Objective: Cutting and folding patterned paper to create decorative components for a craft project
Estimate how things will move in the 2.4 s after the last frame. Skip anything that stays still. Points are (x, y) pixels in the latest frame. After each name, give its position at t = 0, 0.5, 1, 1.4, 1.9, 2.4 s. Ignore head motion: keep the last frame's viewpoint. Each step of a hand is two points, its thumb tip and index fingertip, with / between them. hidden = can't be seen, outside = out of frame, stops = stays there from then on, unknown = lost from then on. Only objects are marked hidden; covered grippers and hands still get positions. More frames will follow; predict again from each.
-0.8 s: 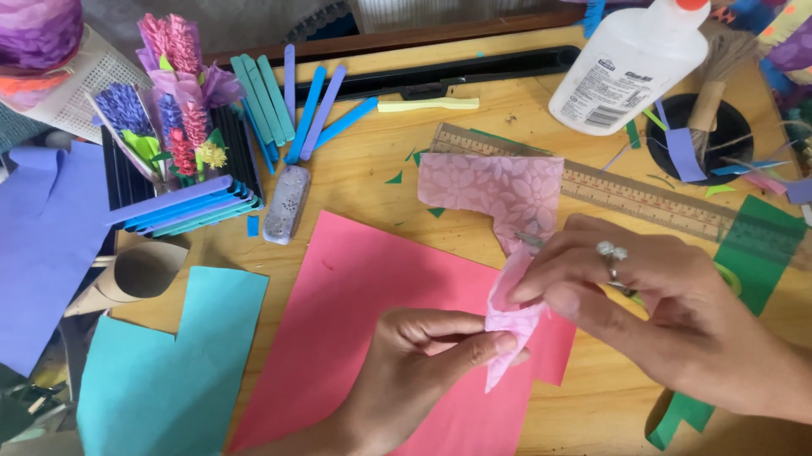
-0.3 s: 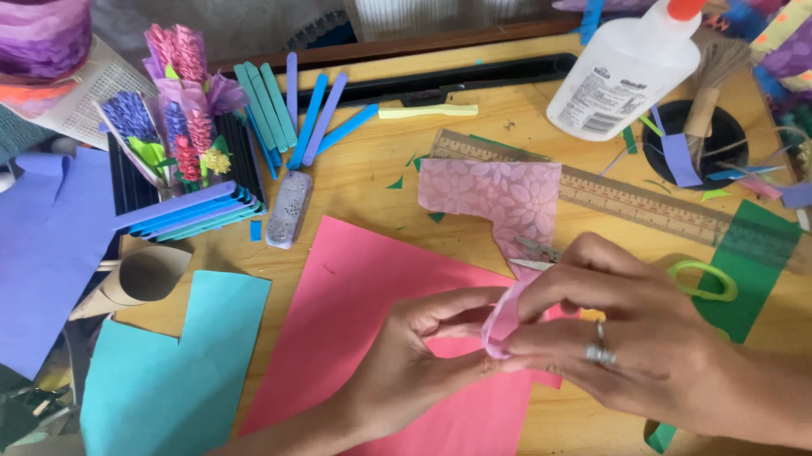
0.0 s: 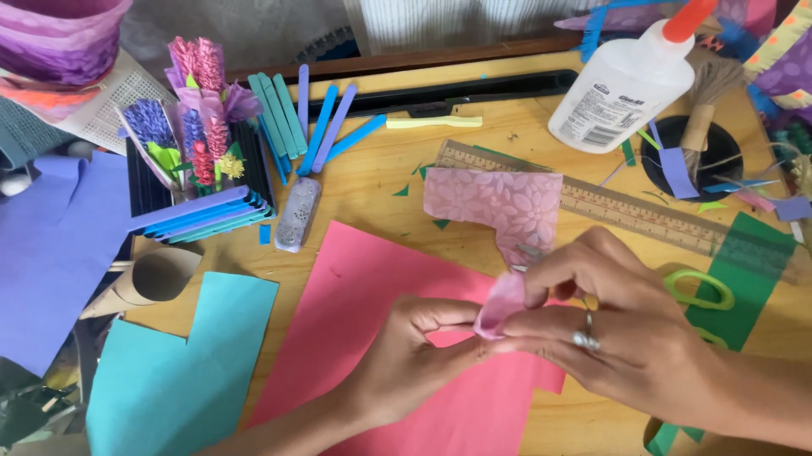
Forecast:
small pink patterned paper cone: (500, 305) (499, 316) (494, 301) (511, 261) (520, 267) (471, 368)
left hand: (511, 344)/(523, 329) (507, 333)/(530, 347) (495, 320)/(519, 335) (493, 316)/(505, 319) (502, 330)/(499, 327) (529, 386)/(510, 394)
right hand: (509, 345)/(488, 322) (508, 290)/(480, 232) (500, 314)/(473, 258) (495, 263)/(514, 278) (503, 274)/(579, 278) (460, 381)/(452, 367)

